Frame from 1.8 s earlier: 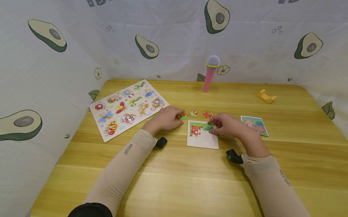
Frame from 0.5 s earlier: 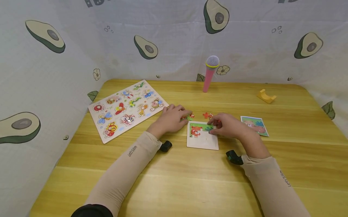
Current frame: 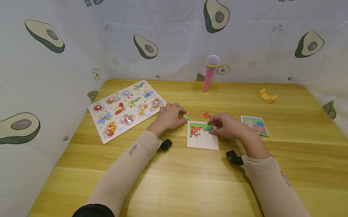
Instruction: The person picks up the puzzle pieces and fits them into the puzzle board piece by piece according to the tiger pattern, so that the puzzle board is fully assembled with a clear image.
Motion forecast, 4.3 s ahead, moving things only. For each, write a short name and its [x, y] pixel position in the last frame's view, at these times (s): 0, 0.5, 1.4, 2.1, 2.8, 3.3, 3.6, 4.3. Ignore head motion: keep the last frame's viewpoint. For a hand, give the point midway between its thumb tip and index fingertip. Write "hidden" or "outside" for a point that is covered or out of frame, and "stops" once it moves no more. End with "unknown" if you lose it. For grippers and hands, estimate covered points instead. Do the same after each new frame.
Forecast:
green, white and orange jigsaw piece: [186, 116] [186, 116] [190, 124] [193, 138] stops
left hand: [194, 117] [193, 118] [196, 126] [198, 141] stops

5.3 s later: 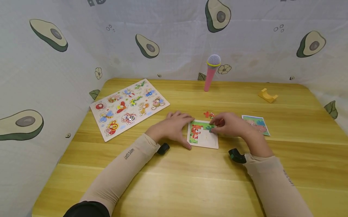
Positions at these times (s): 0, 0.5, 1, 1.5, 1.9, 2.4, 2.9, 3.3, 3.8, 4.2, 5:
orange jigsaw piece with tiger cheek: [208, 115] [208, 115] [208, 115] [211, 115] [216, 115] [216, 116] [218, 115] [214, 115] [204, 128] [202, 132] [202, 132]
right hand: [218, 128] [231, 121] [223, 118] [221, 116] [221, 116] [222, 117] [224, 114] [219, 115] [211, 127] [209, 132] [208, 132]

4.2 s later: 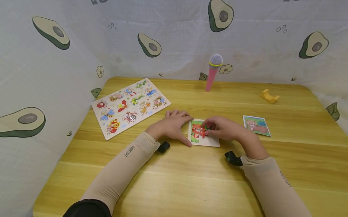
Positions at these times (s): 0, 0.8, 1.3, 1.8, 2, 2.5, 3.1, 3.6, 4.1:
right hand: [210, 132] [209, 131] [210, 131] [209, 133] [209, 134] [209, 133] [209, 132] [225, 130] [238, 133]

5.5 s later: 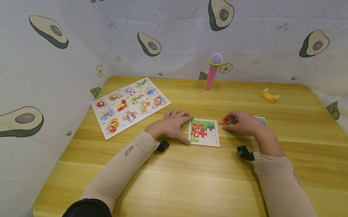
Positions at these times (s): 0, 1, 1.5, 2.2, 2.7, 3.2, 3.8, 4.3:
orange striped jigsaw piece: [223, 122] [224, 122] [222, 122] [224, 124] [216, 129] [211, 131] stops
right hand: [231, 125] [229, 124] [229, 124] [230, 125] [223, 130] [218, 133] stops

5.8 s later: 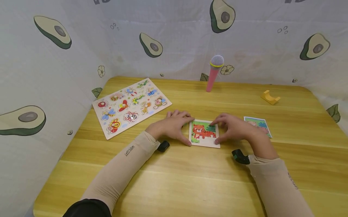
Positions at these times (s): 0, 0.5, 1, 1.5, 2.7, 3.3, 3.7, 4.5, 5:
green jigsaw piece with tiger legs: hidden [183, 122] [183, 122] [182, 122] [181, 122] [190, 125] [200, 137] [201, 138] [203, 139]
left hand: [201, 132] [198, 128] [191, 123] [192, 123] [189, 123] [199, 127] [209, 138] [209, 139] [211, 140]

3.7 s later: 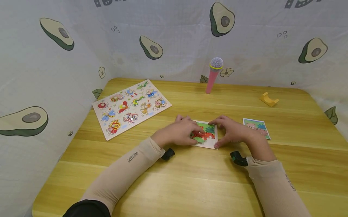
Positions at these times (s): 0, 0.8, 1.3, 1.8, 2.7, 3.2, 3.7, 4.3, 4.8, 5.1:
tiger puzzle board: [203, 135] [203, 135] [203, 135] [203, 135] [203, 135] [203, 135] [203, 135] [202, 131] [201, 128] [202, 128]
left hand: [208, 139] [208, 140] [210, 142] [211, 142] [211, 142] [210, 143] [208, 142] [201, 131] [198, 126] [198, 127]
right hand: [217, 135] [217, 136] [217, 135] [217, 135] [216, 136] [219, 135] [240, 136] stops

